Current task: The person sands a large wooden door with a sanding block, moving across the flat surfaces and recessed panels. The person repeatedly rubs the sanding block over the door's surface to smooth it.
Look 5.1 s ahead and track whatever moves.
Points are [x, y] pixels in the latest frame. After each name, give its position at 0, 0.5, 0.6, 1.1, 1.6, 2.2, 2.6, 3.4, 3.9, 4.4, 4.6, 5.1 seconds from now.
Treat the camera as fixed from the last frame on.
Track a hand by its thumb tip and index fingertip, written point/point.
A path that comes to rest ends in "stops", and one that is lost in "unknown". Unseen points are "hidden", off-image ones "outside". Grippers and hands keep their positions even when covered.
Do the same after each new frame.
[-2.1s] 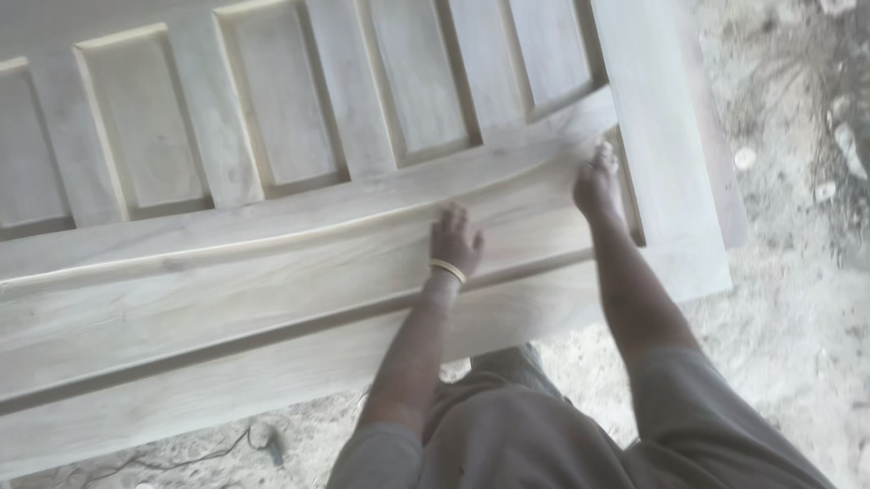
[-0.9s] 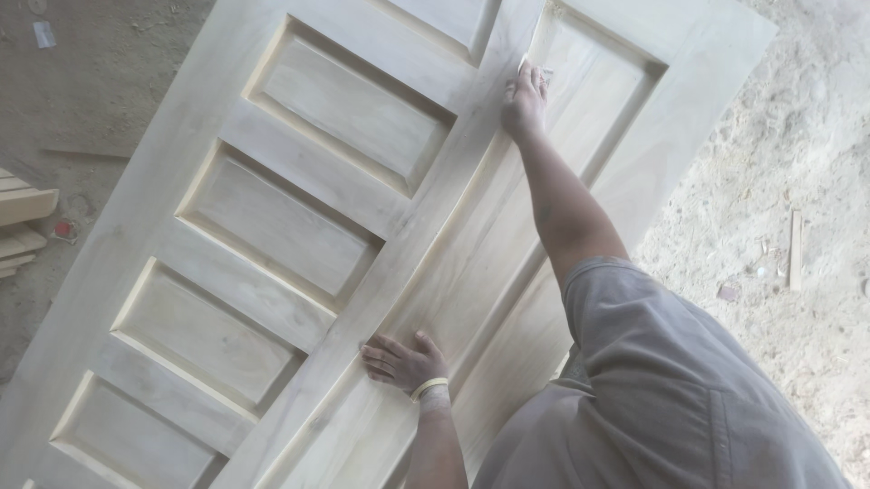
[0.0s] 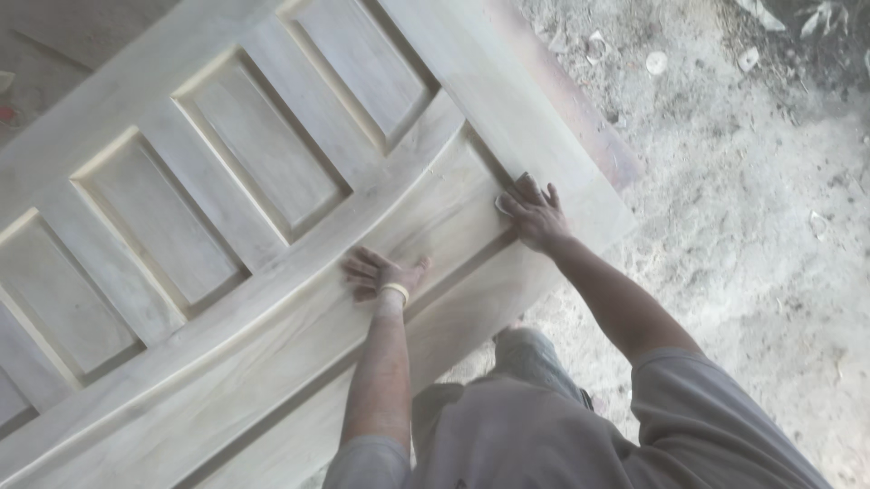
small sanding block: [518, 197] [520, 183] [526, 195] [526, 193] [520, 192] [486, 245] [381, 326] [405, 295] [496, 235] [507, 205] [494, 221] [391, 295]
left hand: [425, 262]/[352, 256] [441, 260]/[366, 247] [442, 261]/[368, 246] [440, 259]/[366, 245] [425, 257]/[356, 251] [329, 416]/[292, 412] [315, 430]/[265, 429] [356, 378]/[332, 363] [492, 297]/[460, 279] [461, 308]/[425, 300] [447, 301]/[424, 294] outside
right hand: [514, 217]/[500, 199] [516, 205]/[504, 182] [523, 212]/[510, 189] [524, 208]/[507, 187] [509, 210]/[502, 193] [497, 267]/[472, 247] [368, 344]/[369, 344] [415, 303]/[403, 299] [498, 247]/[488, 248] [524, 211]/[513, 212] [500, 230]/[490, 228] [392, 308]/[386, 299]

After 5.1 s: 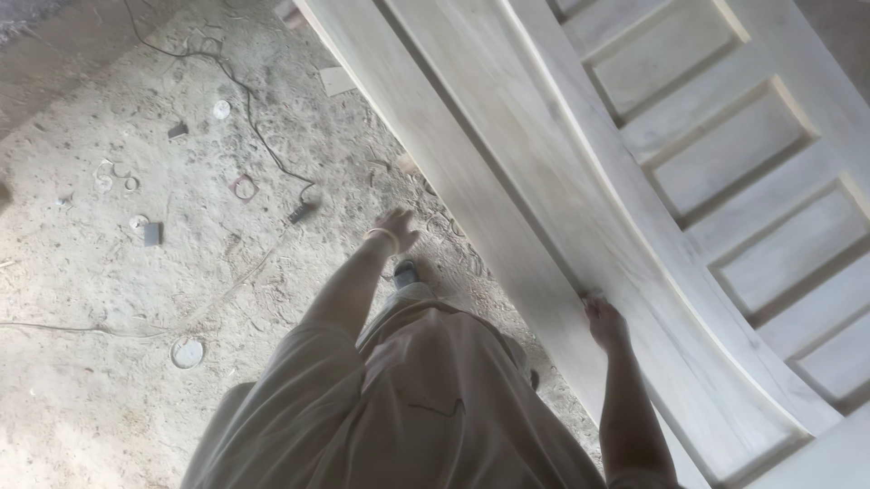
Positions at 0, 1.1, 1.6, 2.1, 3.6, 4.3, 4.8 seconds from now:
small sanding block: [594, 300] outside outside outside outside [494, 103] [490, 110]
left hand: [417, 233]/[412, 211] [271, 198]/[267, 213] [247, 162]/[241, 179] [250, 171]/[250, 188] [222, 160]/[219, 173] [259, 128]/[254, 125] [415, 143]/[420, 126]
right hand: [583, 300]/[586, 292] outside [424, 6]/outside outside outside [483, 96]/[486, 91] [486, 112]/[492, 101]

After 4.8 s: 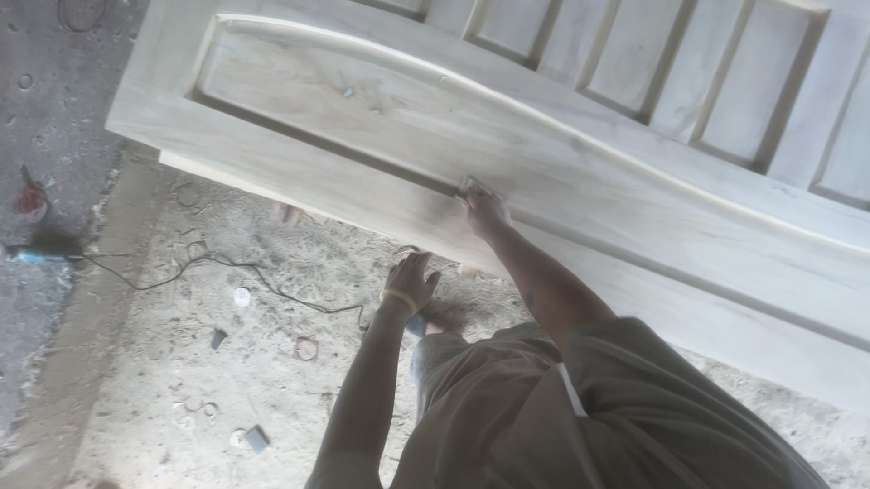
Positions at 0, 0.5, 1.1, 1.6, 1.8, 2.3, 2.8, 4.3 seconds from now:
small sanding block: [472, 192] [660, 279] [540, 238] [708, 303] [616, 246] [638, 271] [762, 323] [859, 369]
left hand: [437, 272]/[429, 252] [584, 285]/[580, 267] [501, 259]/[496, 226] [549, 266]/[533, 239] [589, 275]/[587, 247] [587, 287]/[588, 251] [614, 275]/[599, 251] [668, 295]/[648, 275]
right hand: [470, 196]/[466, 182] [655, 286]/[652, 288] [540, 251]/[532, 244] [700, 313]/[677, 301] [605, 257]/[593, 242] [629, 279]/[622, 271] [806, 364]/[788, 344] [848, 386]/[829, 372]

